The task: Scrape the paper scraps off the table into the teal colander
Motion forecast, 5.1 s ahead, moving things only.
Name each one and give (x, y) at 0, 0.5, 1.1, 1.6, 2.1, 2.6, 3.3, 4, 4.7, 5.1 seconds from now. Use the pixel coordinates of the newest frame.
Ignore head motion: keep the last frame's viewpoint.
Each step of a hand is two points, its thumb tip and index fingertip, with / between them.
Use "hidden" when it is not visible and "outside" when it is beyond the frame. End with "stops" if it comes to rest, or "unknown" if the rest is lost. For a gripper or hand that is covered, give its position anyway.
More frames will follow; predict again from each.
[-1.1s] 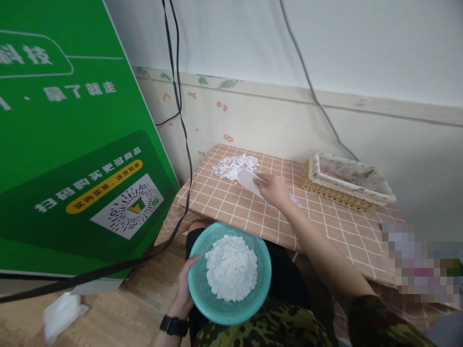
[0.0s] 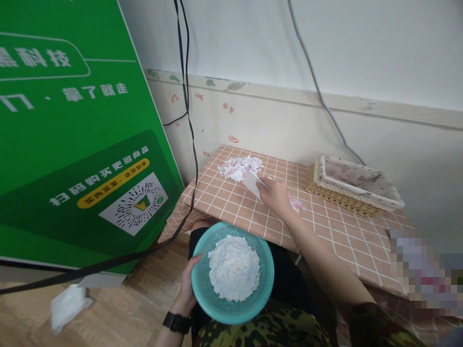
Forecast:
white plastic scraper: (252, 184) (242, 184) (229, 198) (283, 204) (269, 189) (287, 201) (275, 171) (267, 183) (261, 177) (256, 177)
right hand: (261, 183)/(258, 183) (250, 184)/(247, 186) (238, 190)/(234, 193) (291, 199)/(288, 200) (275, 182)/(273, 186) (297, 195)/(293, 196) (284, 175)/(284, 176) (272, 179)/(271, 183) (268, 175)/(263, 175) (263, 176)/(258, 176)

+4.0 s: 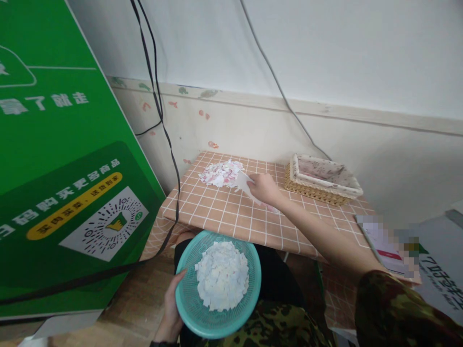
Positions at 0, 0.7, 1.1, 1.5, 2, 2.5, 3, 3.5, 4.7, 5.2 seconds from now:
white plastic scraper: (247, 186) (240, 180) (236, 181) (237, 187) (248, 181) (245, 187) (237, 185) (229, 193) (237, 225) (239, 223)
right hand: (251, 182)/(251, 185) (246, 178)/(243, 179) (242, 180)/(238, 180) (245, 184)/(240, 182) (255, 180)/(250, 180) (252, 185)/(249, 188) (242, 182)/(240, 184) (238, 196)/(234, 194) (250, 239)/(236, 232) (253, 234)/(244, 224)

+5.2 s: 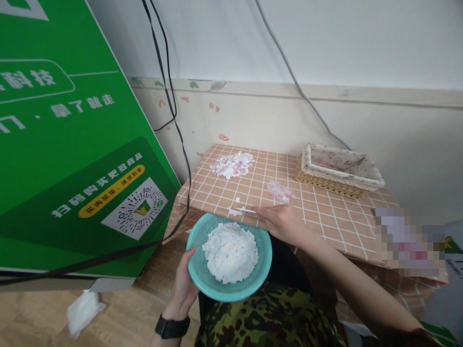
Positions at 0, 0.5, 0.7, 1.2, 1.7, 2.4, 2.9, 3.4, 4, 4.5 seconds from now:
white plastic scraper: (246, 210) (253, 207) (240, 216) (235, 208) (257, 178) (252, 166) (250, 161) (251, 163) (248, 167) (248, 171)
left hand: (199, 249)/(206, 244) (199, 250)/(204, 245) (199, 250)/(203, 246) (197, 248)/(203, 244) (198, 247)/(203, 244) (204, 242)/(208, 242) stops
right hand: (258, 221)/(250, 211) (266, 220)/(256, 209) (259, 229)/(249, 218) (249, 220)/(238, 211) (263, 177)/(259, 174) (260, 163)/(255, 162) (260, 160)/(253, 160) (259, 162)/(252, 161) (256, 164)/(249, 162) (257, 168)/(250, 168)

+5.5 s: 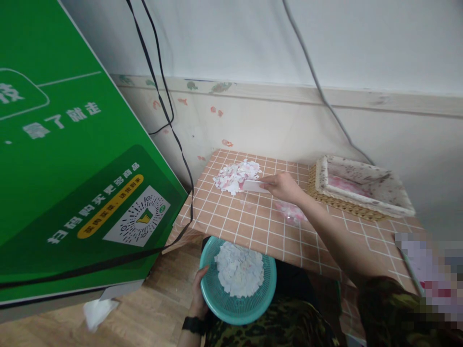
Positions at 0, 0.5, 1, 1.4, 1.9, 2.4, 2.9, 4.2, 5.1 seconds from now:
white plastic scraper: (255, 186) (257, 188) (255, 190) (247, 189) (258, 192) (258, 191) (251, 189) (287, 209) (301, 199)
right hand: (264, 183)/(257, 181) (265, 186)/(258, 184) (264, 187)/(256, 184) (258, 189)/(250, 185) (269, 194)/(261, 191) (267, 192)/(261, 190) (262, 190)/(254, 187) (295, 205)/(294, 200) (307, 204)/(305, 199)

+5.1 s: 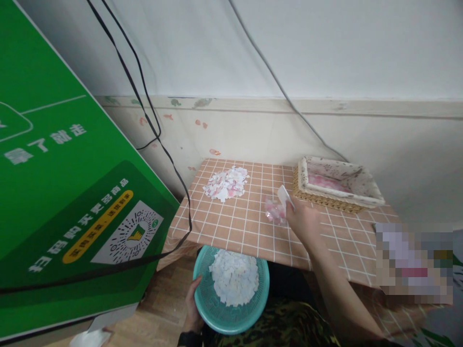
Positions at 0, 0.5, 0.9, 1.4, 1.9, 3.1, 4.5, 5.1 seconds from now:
white plastic scraper: (285, 200) (254, 187) (249, 188) (243, 188) (236, 196) (239, 196) (240, 202) (237, 197)
right hand: (290, 204)/(289, 199) (263, 185)/(257, 183) (260, 186)/(254, 184) (252, 187)/(244, 184) (244, 193)/(238, 192) (250, 194)/(242, 193) (247, 198)/(239, 197) (245, 195)/(238, 194)

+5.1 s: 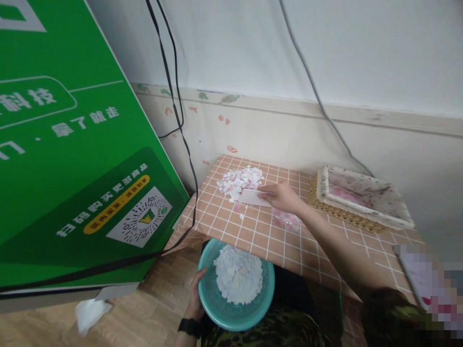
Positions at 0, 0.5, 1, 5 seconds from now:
white plastic scraper: (253, 197) (242, 198) (230, 224) (266, 197)
right hand: (262, 195)/(254, 193) (253, 201)/(245, 199) (240, 238)/(230, 228) (269, 191)/(264, 191)

